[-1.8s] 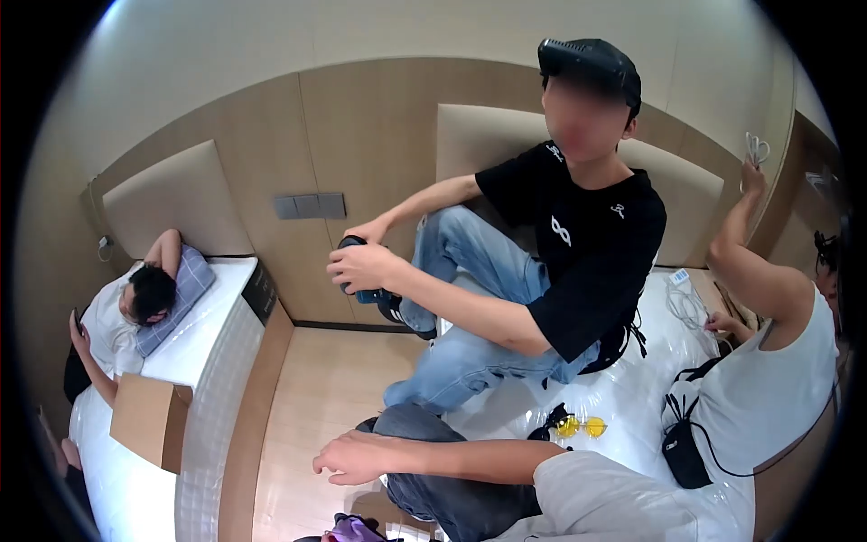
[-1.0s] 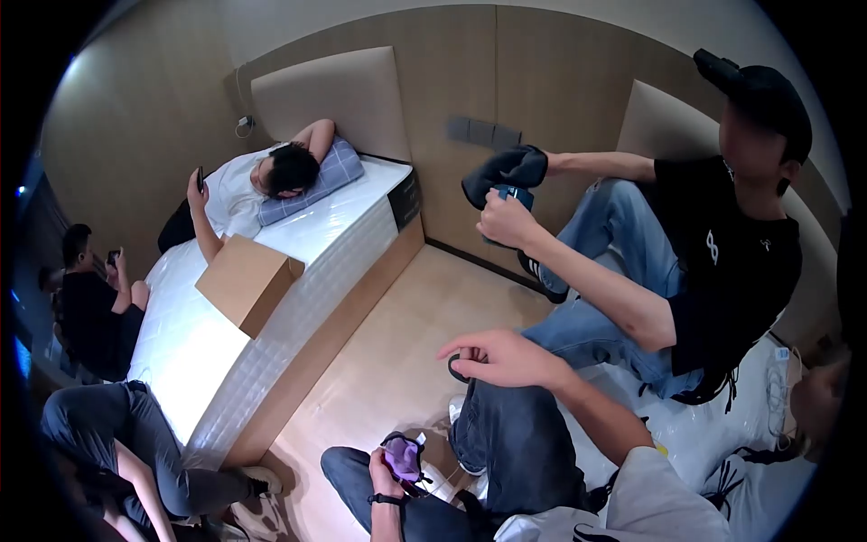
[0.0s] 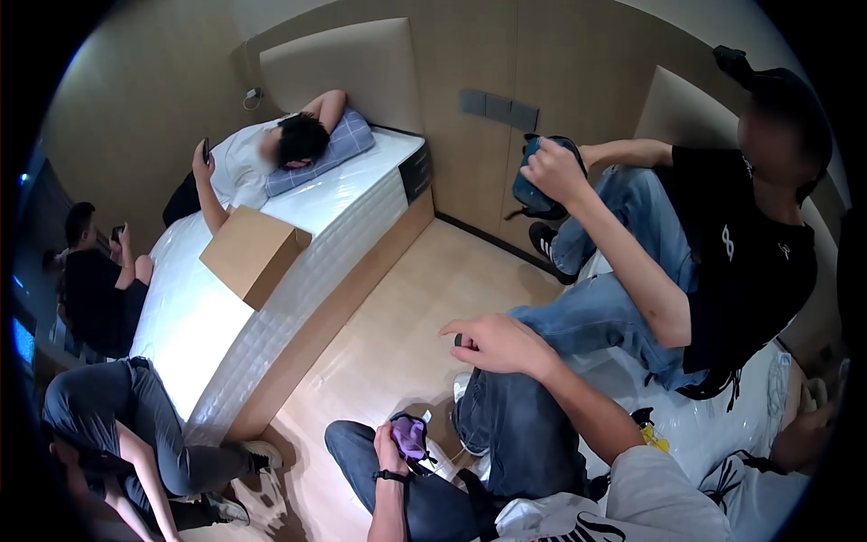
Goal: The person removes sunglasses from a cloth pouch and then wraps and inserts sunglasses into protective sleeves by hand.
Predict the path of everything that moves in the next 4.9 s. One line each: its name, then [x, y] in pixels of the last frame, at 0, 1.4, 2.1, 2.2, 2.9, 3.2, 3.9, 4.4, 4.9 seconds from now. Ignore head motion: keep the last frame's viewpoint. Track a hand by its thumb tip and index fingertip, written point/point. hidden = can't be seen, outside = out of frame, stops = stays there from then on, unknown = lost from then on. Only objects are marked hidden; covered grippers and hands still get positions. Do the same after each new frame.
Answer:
red-lens sunglasses: [417, 458] [408, 446] [407, 448] [407, 448] [408, 449] [409, 447] stops
right hand: [457, 351]/[449, 334] [455, 343]/[453, 340] [456, 339]/[456, 335] [455, 339]/[455, 335] [454, 344]/[455, 339] [456, 345]/[456, 340] [455, 343]/[457, 337] outside outside

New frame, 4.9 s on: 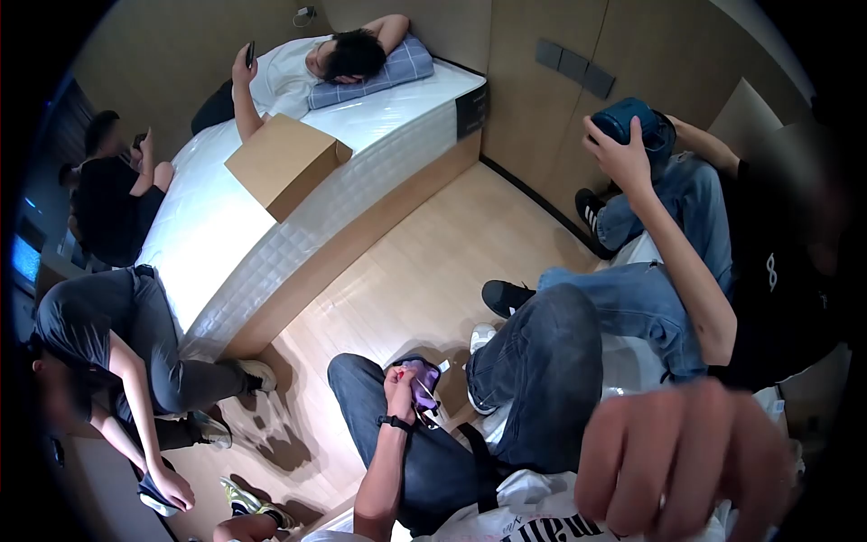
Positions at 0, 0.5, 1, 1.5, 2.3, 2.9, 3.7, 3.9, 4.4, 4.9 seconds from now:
purple and gray cleaning cloth: [423, 382] [421, 379] [424, 375] [421, 370] [417, 359] [413, 363] stops
left hand: [413, 370]/[409, 369] [415, 375]/[409, 370] [408, 363]/[408, 364] [401, 355]/[404, 356] [394, 350]/[396, 348] [392, 350]/[394, 350] [398, 351]/[395, 349] stops
right hand: outside [484, 242]/[492, 245] [477, 260]/[477, 261] [482, 262]/[478, 260] [480, 260]/[475, 259] [482, 258]/[477, 256] [483, 258]/[477, 255] [482, 259]/[476, 256] [482, 259]/[476, 256] [502, 302]/[508, 301]

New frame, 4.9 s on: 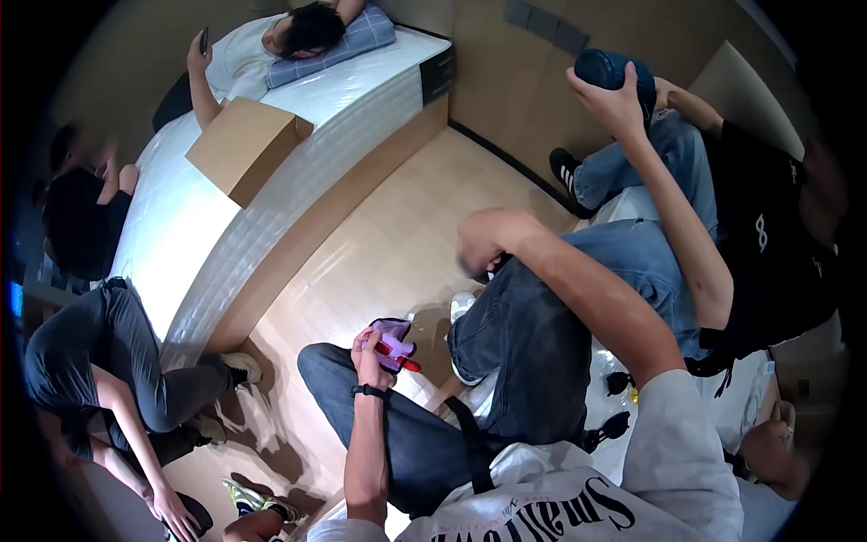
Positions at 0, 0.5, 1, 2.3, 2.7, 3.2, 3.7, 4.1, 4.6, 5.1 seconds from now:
purple and gray cleaning cloth: [392, 341] [392, 342] [393, 342] [393, 341] [392, 339] [386, 276] [400, 283] [400, 253] [402, 243] [399, 276]
red-lens sunglasses: [396, 356] [396, 357] [397, 358] [397, 359] [397, 360] [401, 312] [413, 343] [427, 323] [420, 329] [417, 327]
left hand: [377, 332]/[374, 328] [377, 330]/[374, 328] [377, 332]/[374, 328] [379, 332]/[376, 326] [380, 334]/[374, 325] [357, 290]/[345, 267] [369, 325]/[350, 305] [380, 325]/[370, 305] [383, 342]/[366, 322] [376, 339]/[364, 322]
right hand: [479, 268]/[484, 267] [442, 240]/[427, 208] [437, 196]/[422, 183] [448, 209]/[437, 212] [447, 210]/[432, 213] [408, 246]/[409, 248] [386, 246]/[381, 251] [394, 192]/[391, 202] [402, 182]/[401, 195] [382, 248]/[385, 251]

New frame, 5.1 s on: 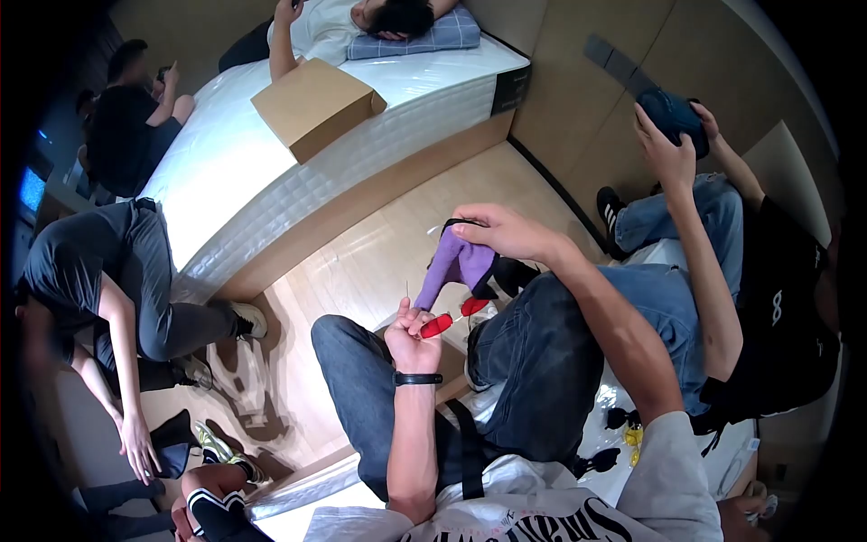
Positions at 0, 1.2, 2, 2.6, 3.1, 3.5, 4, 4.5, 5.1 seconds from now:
purple and gray cleaning cloth: [459, 260] [484, 265] [469, 301] [401, 338] [391, 337] [405, 292] [416, 313] [419, 291] [404, 290]
red-lens sunglasses: [454, 316] [477, 328] [475, 331] hidden hidden hidden hidden hidden hidden
left hand: [412, 318]/[404, 299] [434, 297]/[440, 278] [443, 304]/[436, 288] [348, 320]/[374, 318] [354, 314]/[359, 291] [347, 311]/[352, 285] [409, 302]/[398, 289] [397, 315]/[376, 311] [398, 298]/[411, 293]
right hand: [453, 230]/[451, 234] [457, 226]/[453, 225] [444, 284]/[438, 282] [421, 318]/[401, 300] [425, 334]/[425, 318] [437, 298]/[450, 279] [446, 296]/[442, 288] [449, 275]/[448, 270] [430, 323]/[416, 303]

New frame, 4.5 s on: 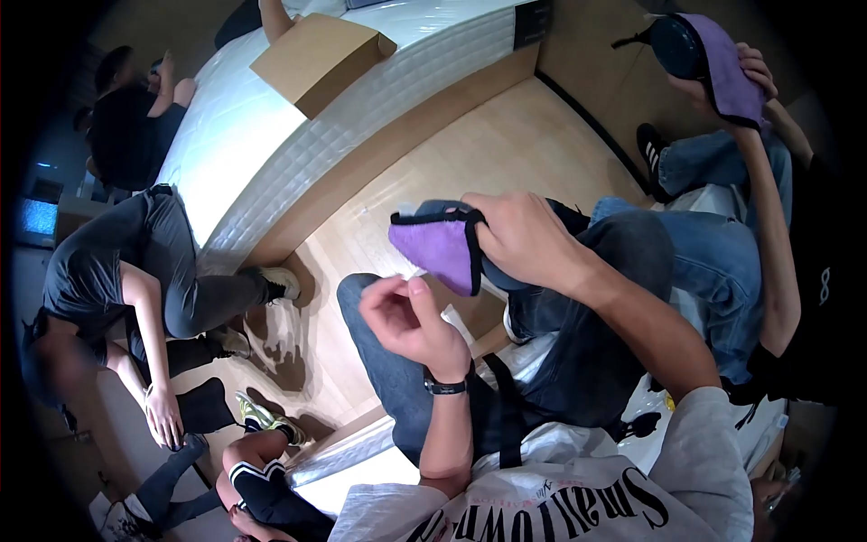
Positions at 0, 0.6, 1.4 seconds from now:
purple and gray cleaning cloth: [442, 247] [424, 246] [397, 287]
left hand: [415, 279]/[391, 276] [418, 256]/[434, 248] [349, 283]/[375, 270]
right hand: [476, 226]/[476, 220] [457, 285]/[439, 261] [447, 312]/[457, 292]

